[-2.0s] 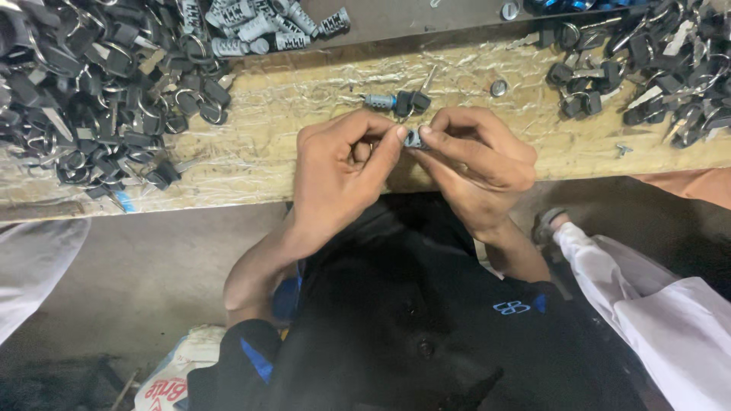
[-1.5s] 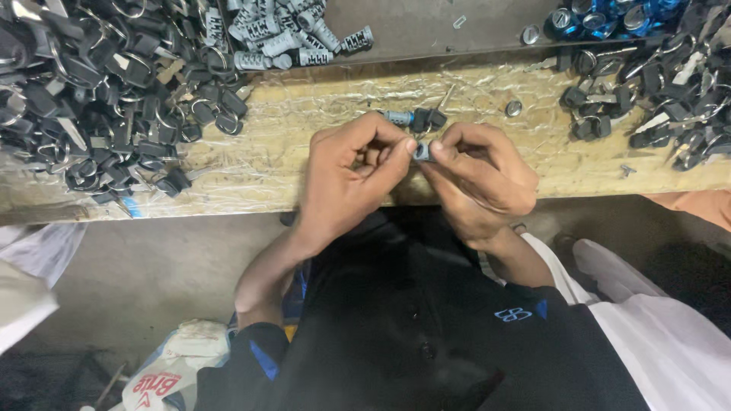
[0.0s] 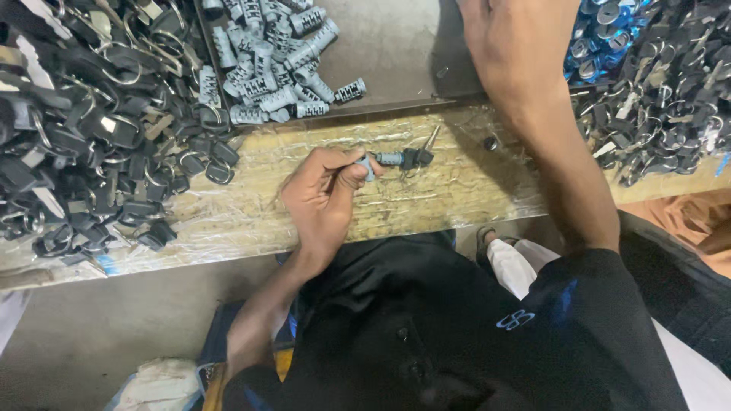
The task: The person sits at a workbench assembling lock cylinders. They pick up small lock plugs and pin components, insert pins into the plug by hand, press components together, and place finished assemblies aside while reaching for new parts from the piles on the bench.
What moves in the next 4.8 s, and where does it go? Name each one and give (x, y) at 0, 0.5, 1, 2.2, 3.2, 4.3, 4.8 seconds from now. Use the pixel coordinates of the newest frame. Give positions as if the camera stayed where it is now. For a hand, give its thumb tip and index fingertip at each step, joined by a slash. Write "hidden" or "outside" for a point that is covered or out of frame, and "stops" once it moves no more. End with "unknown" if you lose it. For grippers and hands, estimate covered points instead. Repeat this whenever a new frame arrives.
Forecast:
grey lock plug: (367, 168) (377, 164) (408, 239) (386, 190) hidden hidden hidden
lock plug with black keys inserted: (405, 159) (405, 159) (405, 159) (470, 143) hidden hidden hidden
blue metal lock cap: hidden hidden (419, 227) (391, 187) hidden hidden hidden
left hand: (362, 166)/(362, 158) (369, 159)/(368, 151) (417, 229)/(409, 223) (381, 195)/(397, 184) (380, 164)/(383, 172) (409, 193)/(411, 191) (390, 164)/(389, 157)

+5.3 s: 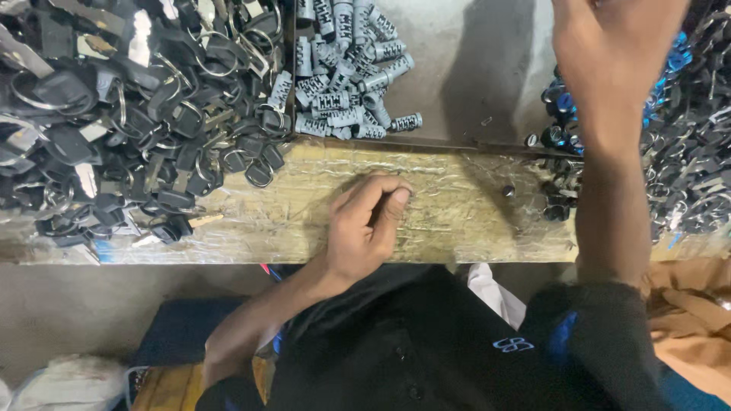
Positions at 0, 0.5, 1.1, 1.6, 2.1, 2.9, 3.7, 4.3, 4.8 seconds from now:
grey lock plug: hidden hidden hidden hidden hidden hidden hidden (478, 172) (456, 211)
left hand: (405, 190)/(404, 188) (441, 212)/(439, 209) (427, 220)/(423, 218) (404, 194)/(405, 197) (387, 180)/(389, 179) (431, 218)/(441, 221) (400, 199)/(405, 195) (416, 193)/(431, 199) (442, 212)/(444, 221)

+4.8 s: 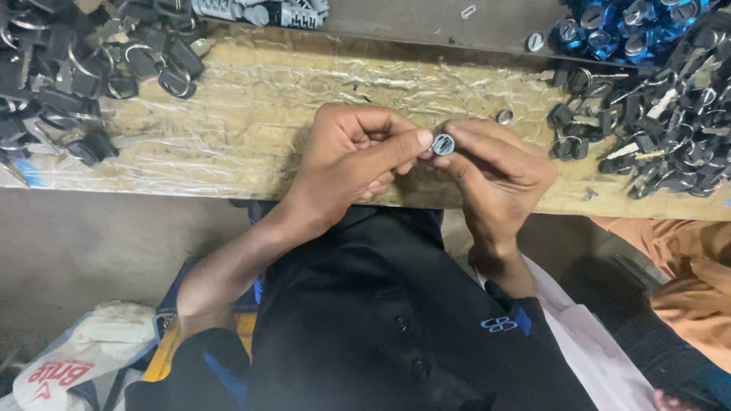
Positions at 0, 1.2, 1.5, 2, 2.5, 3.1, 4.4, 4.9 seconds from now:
grey lock plug: (443, 145) (386, 132) (383, 132) (391, 136) (392, 122) (423, 224) (409, 154) (408, 135)
blue metal lock cap: hidden hidden hidden hidden hidden (440, 214) (418, 152) (420, 136)
left hand: (418, 139)/(424, 153) (384, 132)/(384, 124) (385, 134)/(380, 121) (395, 138)/(387, 127) (397, 124)/(385, 113) (438, 214)/(433, 200) (414, 153)/(420, 140) (421, 141)/(422, 127)
right hand: (441, 154)/(452, 130) (497, 93)/(512, 76) (540, 54)/(557, 47) (532, 40)/(554, 27) (523, 32)/outside (428, 226)/(450, 205) (546, 102)/(572, 86) (497, 125)/(530, 102)

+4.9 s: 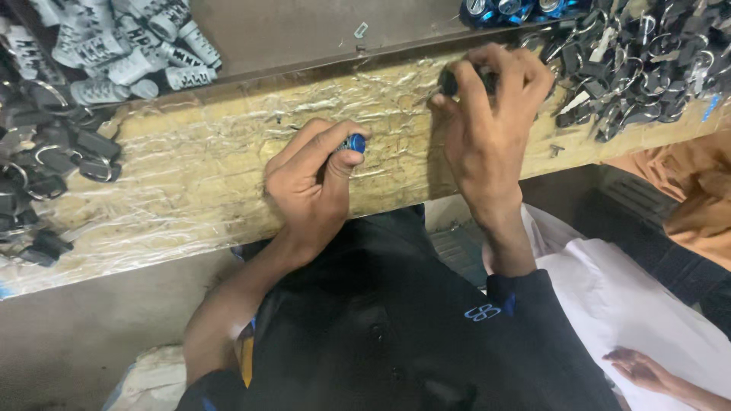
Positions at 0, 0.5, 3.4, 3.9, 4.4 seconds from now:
grey lock plug: (347, 144) (333, 171) (315, 125) stops
blue metal lock cap: (358, 143) (344, 166) (342, 127) stops
black keys on a ring: (489, 82) (416, 169) (350, 137) stops
left hand: (361, 147)/(360, 131) (341, 179)/(353, 153) (313, 125)/(311, 126) (308, 118)/(306, 122) (309, 120)/(308, 126)
right hand: (440, 104)/(463, 77) (404, 158)/(413, 154) unknown

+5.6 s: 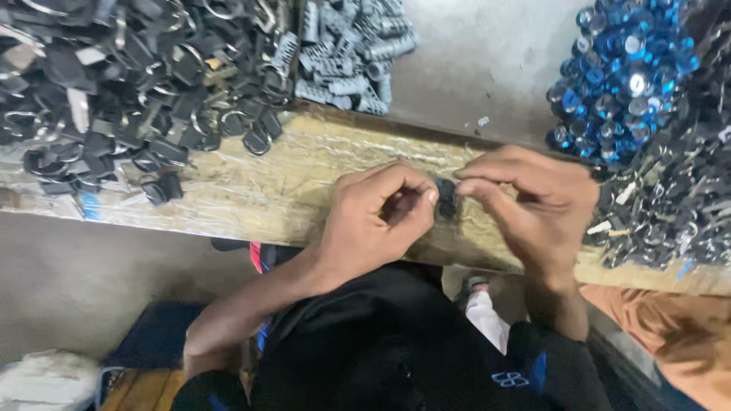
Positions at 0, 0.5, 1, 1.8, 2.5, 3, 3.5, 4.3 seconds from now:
left hand: (428, 199)/(425, 196) (411, 176)/(409, 174) (416, 173)/(413, 172) (408, 158)/(404, 162) (403, 154)/(399, 157) (425, 187)/(436, 187) (412, 188)/(424, 182) (369, 167)/(374, 170)

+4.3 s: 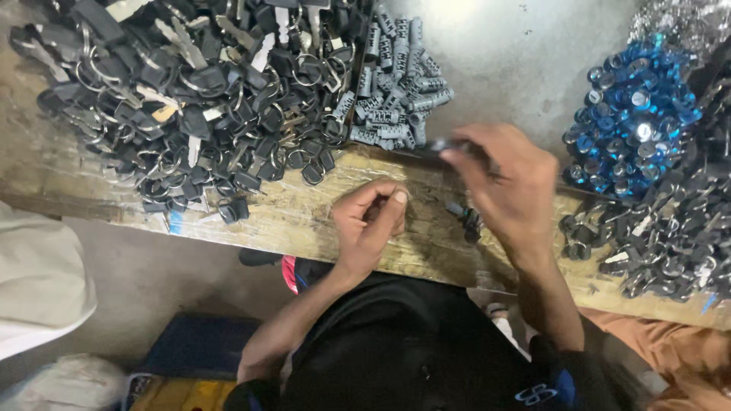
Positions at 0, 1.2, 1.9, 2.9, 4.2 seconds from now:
grey lock plug: (445, 145) (472, 238) (462, 239) (421, 217) (439, 279)
left hand: (400, 196)/(405, 198) (465, 232)/(459, 234) (457, 236)/(452, 234) (418, 216)/(416, 213) (444, 274)/(441, 267)
right hand: (442, 144)/(449, 128) (471, 247)/(488, 235) (457, 241)/(475, 234) unknown

